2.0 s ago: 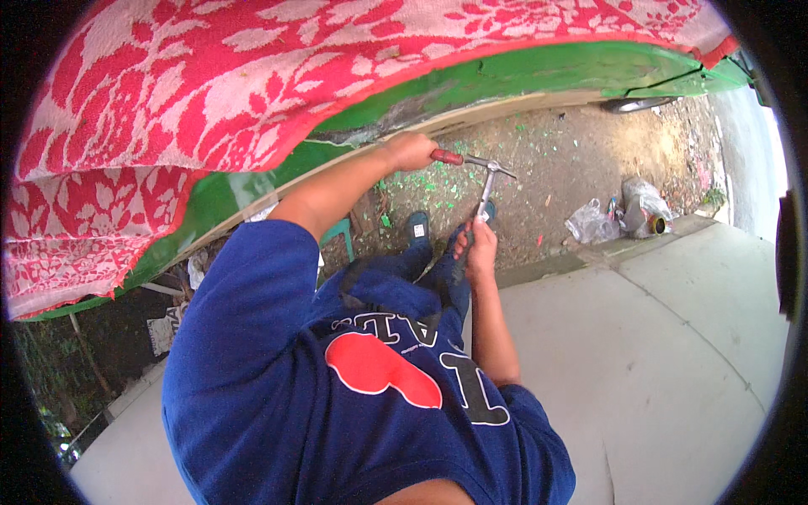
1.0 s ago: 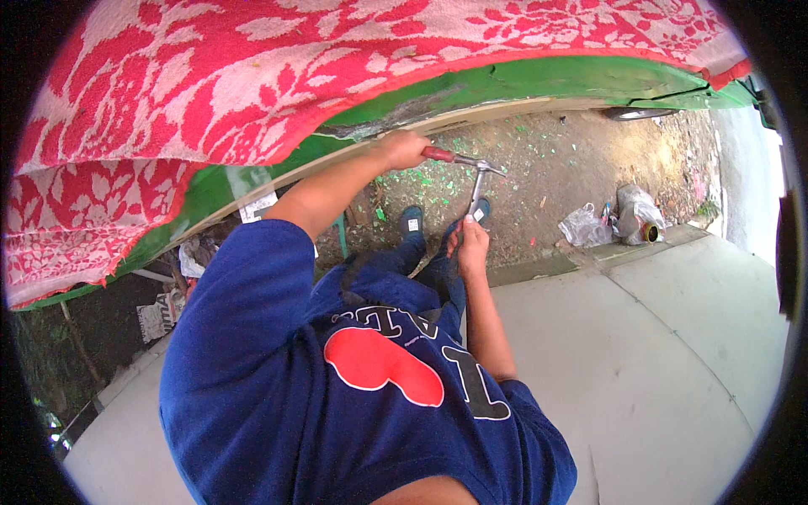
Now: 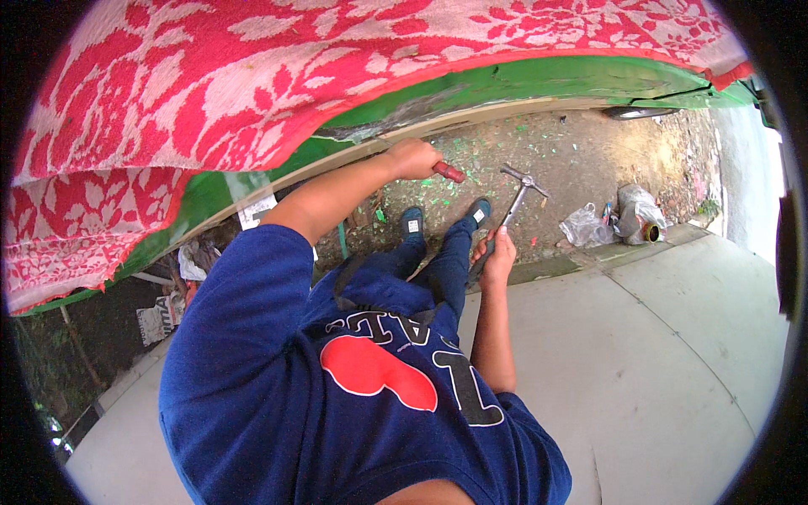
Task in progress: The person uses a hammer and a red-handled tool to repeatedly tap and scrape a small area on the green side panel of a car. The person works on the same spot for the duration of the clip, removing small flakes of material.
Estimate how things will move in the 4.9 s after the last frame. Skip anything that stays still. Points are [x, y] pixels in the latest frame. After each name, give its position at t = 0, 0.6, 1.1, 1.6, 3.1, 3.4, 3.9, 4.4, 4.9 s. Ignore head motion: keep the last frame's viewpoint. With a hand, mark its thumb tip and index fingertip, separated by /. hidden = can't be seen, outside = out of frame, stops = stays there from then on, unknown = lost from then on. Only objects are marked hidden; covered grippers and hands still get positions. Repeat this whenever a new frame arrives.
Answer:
metal hammer with gray grip: [509, 216] [490, 219] [486, 211] [482, 209] [500, 210] [500, 202] [517, 179] [532, 154] [558, 175]
red-handled scraping tool: [443, 168] [446, 154] [443, 159] [441, 160] [409, 173] [402, 177] [389, 177] [414, 164] [434, 162]
left hand: [431, 169]/[429, 168] [432, 158]/[432, 158] [431, 162]/[430, 161] [428, 159]/[428, 158] [420, 165]/[403, 166] [415, 165]/[395, 167] [401, 167]/[387, 165] [425, 162]/[402, 158] [427, 166]/[419, 159]
right hand: [505, 227]/[489, 238] [487, 226]/[470, 238] [487, 220]/[472, 235] [485, 217]/[472, 232] [501, 219]/[487, 237] [504, 211]/[490, 232] [521, 190]/[510, 216] [539, 161]/[530, 187] [561, 181]/[549, 203]

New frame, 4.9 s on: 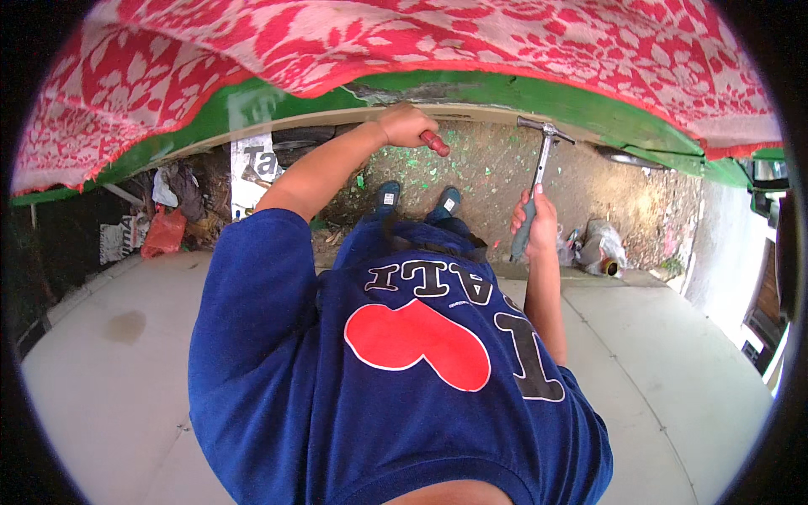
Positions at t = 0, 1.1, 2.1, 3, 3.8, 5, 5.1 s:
metal hammer with gray grip: [538, 179] [475, 205] [476, 206] [470, 210] [472, 211] [486, 212] [488, 212]
right hand: [540, 185]/[524, 200] [476, 214]/[458, 224] [477, 217]/[455, 222] [469, 221]/[449, 228] [470, 222]/[450, 230] [472, 220]/[451, 227] [480, 223]/[458, 228]

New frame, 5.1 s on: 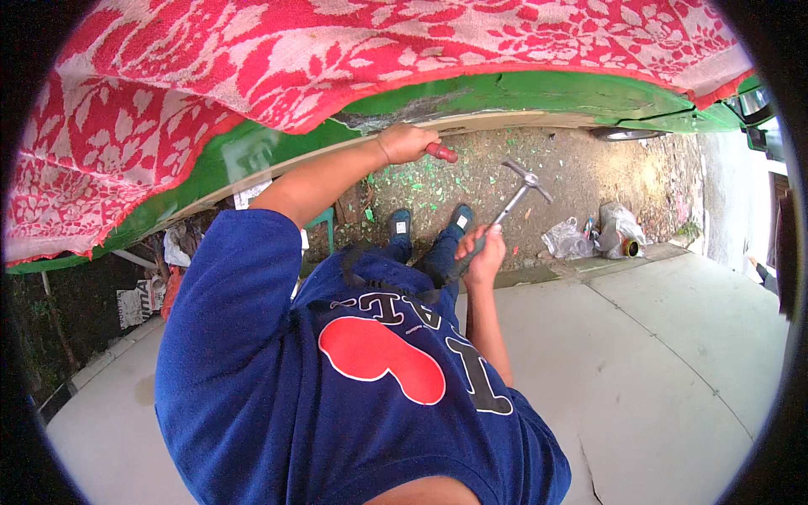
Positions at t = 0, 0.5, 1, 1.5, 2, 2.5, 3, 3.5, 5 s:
metal hammer with gray grip: [504, 213] [500, 200] [504, 206] [497, 203] [504, 203] [518, 202] [491, 192] [502, 199] [497, 189]
red-handled scraping tool: [437, 149] [430, 150] [431, 159] [436, 154] [439, 150] [436, 144] [430, 149] [430, 148] [413, 154]
left hand: [432, 150]/[434, 143] [427, 152]/[428, 148] [433, 158]/[423, 150] [428, 151]/[431, 147] [429, 148]/[432, 146] [428, 145]/[433, 139] [421, 149]/[428, 143] [425, 146]/[429, 141] [420, 146]/[405, 144]
right hand: [498, 226]/[476, 236] [496, 215]/[478, 225] [502, 219]/[485, 231] [491, 218]/[473, 230] [495, 216]/[475, 228] [512, 217]/[489, 226] [487, 210]/[472, 225] [499, 214]/[483, 227] [496, 204]/[481, 219]

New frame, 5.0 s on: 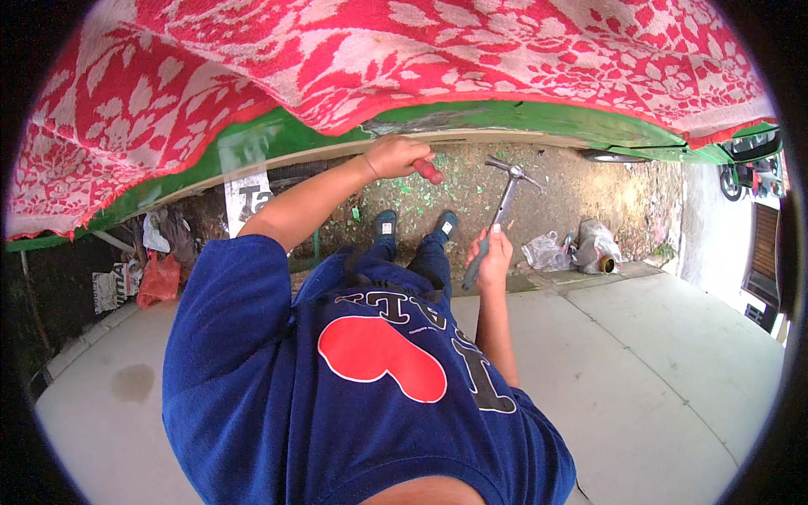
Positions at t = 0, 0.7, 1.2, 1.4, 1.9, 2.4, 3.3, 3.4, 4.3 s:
metal hammer with gray grip: [500, 211] [466, 200] [488, 202] [499, 192] [511, 177] [498, 171] [446, 174] [451, 173] [474, 158]
red-handled scraping tool: [423, 168] [417, 150] [385, 171] [372, 177] [376, 179] [374, 178] [382, 164] [378, 160] [377, 179]
left hand: [431, 161]/[416, 157] [426, 149]/[414, 146] [397, 165]/[390, 157] [382, 170]/[381, 162] [391, 168]/[384, 168] [391, 159]/[381, 163] [387, 153]/[388, 146] [387, 155]/[392, 144] [390, 157]/[382, 164]
right hand: [498, 224]/[482, 237] [462, 217]/[459, 234] [485, 219]/[475, 235] [495, 208]/[486, 225] [513, 192]/[510, 208] [502, 186]/[506, 201] [459, 192]/[466, 191] [463, 189]/[468, 189] [484, 177]/[491, 188]

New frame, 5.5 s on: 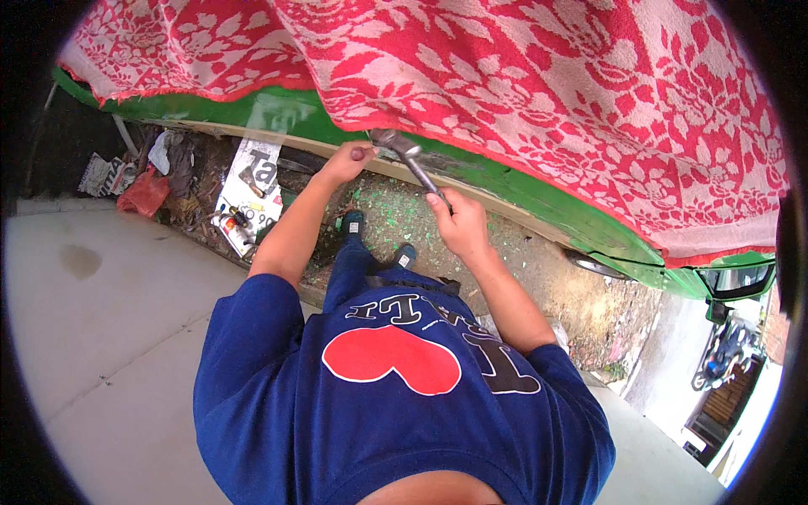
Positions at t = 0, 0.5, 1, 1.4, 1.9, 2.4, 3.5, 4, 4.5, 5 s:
metal hammer with gray grip: [425, 181] [455, 183] [452, 198] [430, 223] [460, 214] [458, 214] [418, 184] [424, 175] [454, 179] [455, 181]
red-handled scraping tool: [360, 153] [353, 162] [381, 178] [382, 173] [375, 193] [379, 187] [374, 136] [385, 143] [355, 145] [355, 145]
left hand: [374, 153]/[366, 159] [377, 156]/[363, 162] [397, 171]/[385, 173] [395, 168]/[384, 171] [394, 182]/[384, 183] [391, 183]/[383, 182] [393, 142]/[387, 149] [396, 145]/[391, 150] [378, 138]/[369, 154] [380, 138]/[370, 154]
right hand: [432, 197]/[437, 199] [456, 201]/[457, 211] [454, 218]/[458, 224] [434, 236]/[439, 232] [461, 231]/[463, 238] [461, 232]/[464, 237] [428, 204]/[435, 206] [428, 192]/[437, 203] [455, 198]/[456, 216] [456, 201]/[454, 215]

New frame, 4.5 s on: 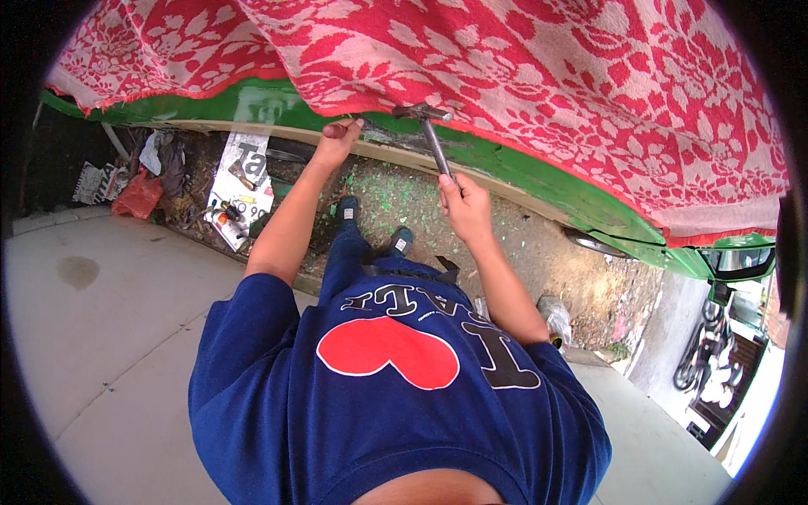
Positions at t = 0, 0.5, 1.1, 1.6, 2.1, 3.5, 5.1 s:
metal hammer with gray grip: [439, 158] [440, 159] [409, 144] [440, 153] [445, 172] [444, 199] [412, 204]
red-handled scraping tool: [337, 130] [337, 130] [353, 119] [340, 144] [357, 165] [370, 173] [358, 165]
left hand: [360, 121]/[352, 138] [362, 121]/[353, 138] [370, 116]/[370, 113] [361, 138]/[351, 151] [373, 157]/[364, 158] [382, 163]/[373, 165] [371, 156]/[361, 159]
right hand: [442, 177]/[445, 196] [442, 180]/[442, 194] [413, 168]/[419, 179] [441, 173]/[444, 190] [447, 191]/[448, 209] [443, 215]/[443, 220] [414, 216]/[419, 214]

